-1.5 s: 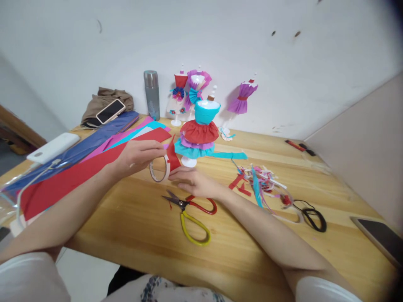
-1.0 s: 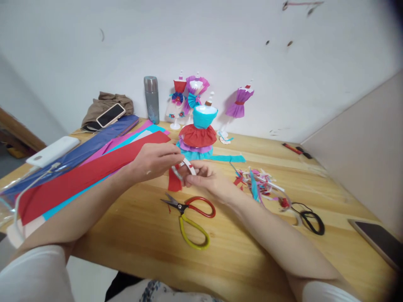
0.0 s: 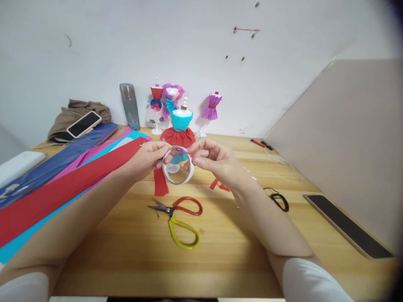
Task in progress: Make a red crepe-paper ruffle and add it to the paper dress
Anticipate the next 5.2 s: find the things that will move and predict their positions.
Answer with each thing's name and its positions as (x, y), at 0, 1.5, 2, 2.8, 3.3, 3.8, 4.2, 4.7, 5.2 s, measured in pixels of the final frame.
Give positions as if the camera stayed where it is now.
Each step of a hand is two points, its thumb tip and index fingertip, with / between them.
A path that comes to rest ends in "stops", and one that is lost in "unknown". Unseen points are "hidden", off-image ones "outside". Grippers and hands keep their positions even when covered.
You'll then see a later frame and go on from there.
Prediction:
white tape roll: (178, 165) (188, 179) (192, 182) (184, 168) (189, 170) (189, 168) (185, 173) stops
left hand: (176, 146)/(170, 159) (181, 177)/(182, 175) (182, 177)/(175, 185) (182, 166)/(178, 171) (183, 169)/(180, 174) (184, 169)/(178, 175) (186, 172)/(182, 179) stops
right hand: (189, 160)/(191, 154) (185, 187)/(172, 164) (190, 185)/(174, 158) (191, 171)/(193, 174) (192, 172)/(189, 174) (192, 173)/(190, 167) (189, 174)/(187, 178) (190, 174)/(191, 181) (192, 174)/(190, 179)

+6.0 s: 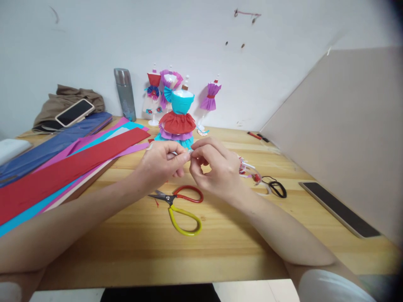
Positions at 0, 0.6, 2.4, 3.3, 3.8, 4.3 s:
white tape roll: (190, 153) (190, 153) (180, 113) (159, 83) (184, 124) (183, 125)
red and yellow scissors: (176, 203) (176, 203) hidden (183, 182) (190, 180) (190, 184)
left hand: (191, 155)/(187, 164) (187, 155)/(185, 161) (156, 107)/(153, 114) (118, 82)/(117, 94) (162, 114)/(152, 130) (158, 113)/(150, 129)
right hand: (197, 157)/(194, 165) (198, 156)/(202, 159) unknown

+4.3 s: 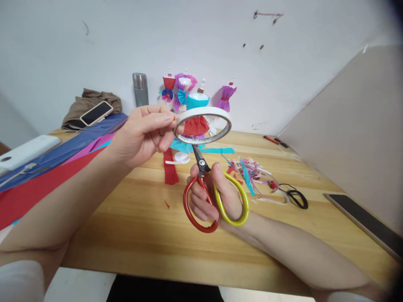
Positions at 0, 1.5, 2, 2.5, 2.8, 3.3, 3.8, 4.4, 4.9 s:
white tape roll: (202, 126) (185, 142) (201, 156) (199, 140) (200, 140) (195, 132) (195, 124) (199, 129) (198, 130)
red and yellow scissors: (208, 182) (174, 217) (174, 217) (174, 217) (173, 221) (213, 220) (216, 168) stops
left hand: (179, 114)/(171, 129) (179, 136)/(169, 147) (194, 160)/(189, 162) (194, 140)/(186, 146) (192, 139)/(188, 145) (186, 132)/(184, 138) (185, 120)/(179, 132) (194, 132)/(185, 141) (191, 134)/(185, 143)
right hand: (212, 158)/(192, 175) (234, 149)/(230, 153) (211, 156)/(211, 165) (226, 137)/(225, 151) (186, 227)/(162, 210) (246, 259)/(189, 210) (232, 167)/(200, 169) (231, 153)/(200, 163) (218, 158)/(204, 165)

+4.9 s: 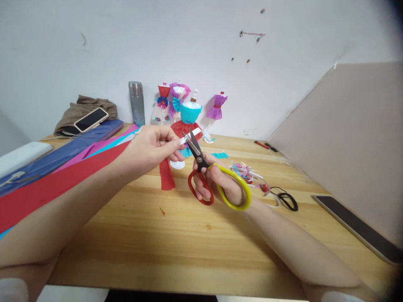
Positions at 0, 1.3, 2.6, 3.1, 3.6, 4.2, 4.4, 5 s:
white tape roll: (191, 137) (184, 156) (193, 179) stops
red and yellow scissors: (208, 172) hidden (170, 221) stops
small piece of double-sided tape: hidden hidden (180, 147) (176, 143) (167, 130) (173, 130) (176, 132) (178, 130)
left hand: (184, 142)/(179, 150) (170, 161)/(162, 166) (183, 142)/(174, 148) (173, 144)/(168, 149) (163, 130)/(160, 138) (172, 132)/(167, 140) (177, 135)/(172, 144) (177, 132)/(175, 141)

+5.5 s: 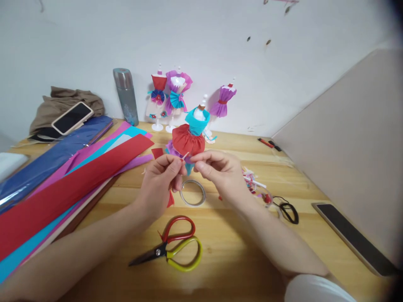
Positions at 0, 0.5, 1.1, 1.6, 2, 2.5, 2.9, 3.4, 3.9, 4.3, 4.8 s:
small piece of double-sided tape: (185, 157) (194, 166) (214, 159) (197, 156) (193, 155) (191, 154) (190, 154) (190, 154) (190, 154) (190, 154) hidden
left hand: (186, 158)/(181, 170) (194, 170)/(187, 179) (183, 158)/(185, 170) (188, 154)/(185, 168) (185, 153)/(184, 165) (186, 155)/(184, 162) (187, 155)/(185, 162) (187, 155)/(184, 162) (190, 154)/(185, 163) (191, 152)/(186, 163) (194, 154)/(185, 163)
right hand: (193, 161)/(192, 161) (194, 165)/(198, 170) (208, 166)/(210, 177) (198, 153)/(202, 162) (194, 150)/(195, 158) (193, 149)/(192, 156) (193, 149)/(192, 156) (201, 144)/(200, 152) (193, 148)/(192, 156) stops

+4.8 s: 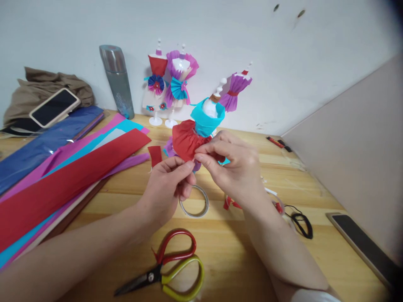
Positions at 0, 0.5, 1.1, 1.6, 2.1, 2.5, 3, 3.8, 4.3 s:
right hand: (197, 152)/(195, 162) (199, 152)/(198, 148) (214, 142)/(223, 147) (201, 159)/(194, 165) (202, 158)/(192, 160) (202, 161)/(202, 163) (205, 161)/(205, 167) (201, 161)/(204, 171) (197, 163)/(200, 172)

